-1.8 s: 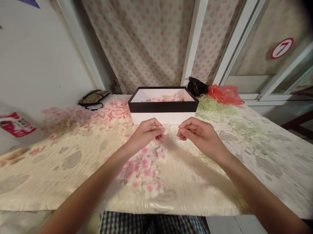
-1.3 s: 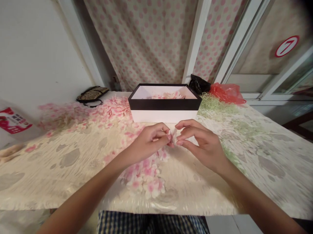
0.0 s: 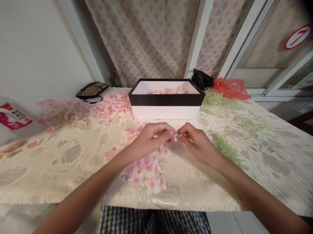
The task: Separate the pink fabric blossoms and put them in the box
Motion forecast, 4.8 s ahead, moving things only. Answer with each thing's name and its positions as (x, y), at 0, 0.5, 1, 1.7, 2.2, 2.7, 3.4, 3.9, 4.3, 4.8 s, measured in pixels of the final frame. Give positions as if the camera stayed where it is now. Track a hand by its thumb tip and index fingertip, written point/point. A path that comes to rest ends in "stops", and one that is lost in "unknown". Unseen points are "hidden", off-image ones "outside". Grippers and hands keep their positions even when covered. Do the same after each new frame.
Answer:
pink fabric blossom: (175, 136) (179, 137) (182, 131) (177, 139) (189, 129) (188, 129) (188, 126) (184, 132) (183, 133) (180, 142)
pink fabric blossom: (164, 150) (165, 150) (168, 137) (173, 139) hidden hidden hidden hidden hidden hidden
left hand: (173, 132)/(175, 138) (162, 153)/(169, 150) (170, 139)/(172, 136) (174, 137)/(177, 138) (155, 119)/(158, 119) (163, 138)/(166, 139) (168, 126)/(165, 133) (173, 140)/(173, 142) (173, 139)/(173, 142) (175, 144)/(176, 147)
right hand: (180, 136)/(179, 138) (181, 137)/(178, 138) (180, 134)/(178, 130) (179, 142)/(178, 143) (189, 132)/(184, 130) (191, 131)/(184, 129) (185, 128)/(187, 126) (181, 134)/(183, 133) (180, 137)/(181, 135) (177, 145)/(177, 140)

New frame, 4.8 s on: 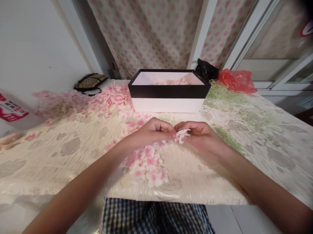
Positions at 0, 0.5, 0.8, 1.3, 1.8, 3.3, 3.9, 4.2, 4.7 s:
pink fabric blossom: (182, 135) (182, 134) (181, 134) (181, 137) (181, 143) (186, 144) stops
pink fabric blossom: hidden hidden hidden hidden hidden hidden (167, 139) (169, 135) (169, 129)
left hand: (177, 138)/(178, 140) (177, 137)/(178, 140) (177, 137)/(178, 141) (175, 139)/(177, 141) (178, 144)/(174, 149) (172, 135)/(182, 137) (166, 139)/(172, 141) (163, 135)/(175, 130) (171, 130)/(170, 133)
right hand: (179, 138)/(180, 133) (180, 137)/(180, 131) (180, 137)/(180, 133) (178, 139)/(180, 135) (178, 146)/(181, 141) (210, 126)/(203, 126) (211, 127)/(200, 120) (206, 122)/(195, 118) (197, 119)/(193, 123)

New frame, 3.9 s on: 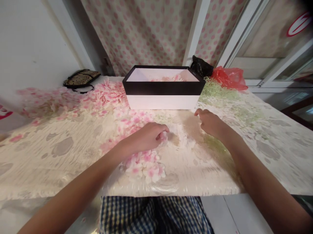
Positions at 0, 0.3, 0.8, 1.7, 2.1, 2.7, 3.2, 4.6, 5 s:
pink fabric blossom: (164, 136) (165, 132) (165, 126) (171, 125) (173, 128) (174, 129) (175, 126) (172, 130) (176, 131)
left hand: (162, 137)/(168, 138) (160, 132)/(171, 127) (167, 127)/(167, 130) (171, 126)/(169, 126) (174, 129)/(174, 129) (175, 130)/(175, 131) (168, 128)/(171, 132) (173, 128)/(172, 119) (174, 131)/(177, 129)
right hand: (205, 123)/(195, 117) (201, 118)/(190, 115) (193, 115)/(188, 120) (177, 128)/(174, 128) (175, 130)/(179, 132) (176, 133)/(182, 134) (178, 127)/(177, 127) (175, 134)/(176, 135) (173, 132)/(176, 128)

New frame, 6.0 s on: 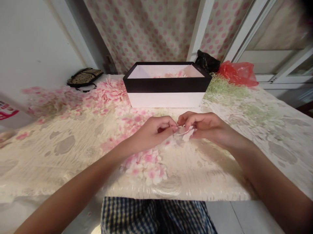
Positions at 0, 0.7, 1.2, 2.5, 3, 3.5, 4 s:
pink fabric blossom: (180, 138) (178, 140) (175, 143) (178, 132) stops
pink fabric blossom: (188, 132) (186, 135) (185, 137) (186, 115) (184, 125) stops
left hand: (178, 129)/(177, 134) (180, 133)/(181, 136) (179, 136)/(180, 142) (173, 119)/(173, 118) (172, 131)/(176, 123) (160, 172)/(160, 174) (160, 175)/(160, 174)
right hand: (187, 137)/(187, 132) (186, 135)/(184, 134) (184, 137)/(185, 137) (196, 148)/(202, 147) (200, 148)/(201, 151) (197, 148)/(198, 153) (197, 149)/(196, 154)

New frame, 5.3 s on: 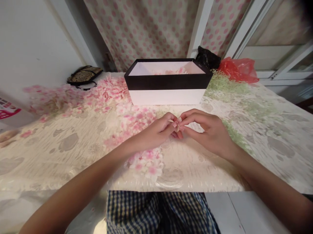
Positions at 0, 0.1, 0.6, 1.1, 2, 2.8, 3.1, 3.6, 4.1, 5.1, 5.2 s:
pink fabric blossom: (178, 125) (180, 126) (179, 131) (177, 125) (180, 125) (182, 131) (178, 129) (178, 138) (176, 135) (196, 115) (201, 111)
pink fabric blossom: hidden hidden hidden hidden hidden (156, 136) (161, 131) (164, 127) (173, 130) hidden hidden
left hand: (182, 124)/(180, 128) (182, 126)/(181, 128) (180, 127)/(180, 123) (178, 126)/(178, 119) (181, 127)/(184, 126) (148, 139)/(156, 139) (158, 132)/(165, 129) (167, 132)/(171, 128) (176, 130)/(180, 130) (176, 127)/(179, 130) (177, 130)/(178, 135)
right hand: (183, 127)/(181, 128) (183, 126)/(183, 129) (183, 127)/(183, 130) (184, 126)/(183, 127) (184, 126)/(184, 129) (183, 131)/(179, 135) (183, 129)/(175, 129) (179, 137)/(180, 139) (176, 135)/(177, 136) (192, 116)/(192, 115) (196, 112)/(196, 111)

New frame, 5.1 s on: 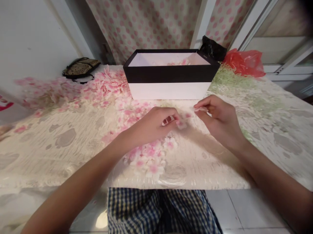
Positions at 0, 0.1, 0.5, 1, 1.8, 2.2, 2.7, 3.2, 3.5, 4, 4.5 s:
pink fabric blossom: (188, 116) (188, 116) hidden hidden (190, 115) (186, 113) (185, 108) (186, 106) (182, 101) (186, 101) hidden
pink fabric blossom: (201, 109) (207, 105) (199, 109) (198, 110) (203, 111) (189, 130) (185, 128) (184, 128) (185, 128) (186, 127) (190, 143)
left hand: (179, 122)/(182, 125) (180, 125)/(181, 131) (183, 135)/(190, 130) (182, 121)/(186, 123) (182, 122)/(180, 125) (182, 119)/(181, 119) (184, 121)/(183, 120) (186, 121)/(181, 118) (185, 122)/(180, 119) (186, 125)/(182, 120) (155, 84)/(159, 101)
right hand: (196, 111)/(196, 110) (201, 107)/(201, 105) (196, 111)/(195, 109) (192, 111)/(194, 109) (203, 111)/(196, 108) (194, 129)/(185, 133) (191, 126)/(182, 130) (191, 127)/(183, 130) (193, 126)/(185, 131) (195, 124)/(187, 130) (187, 150)/(184, 151)

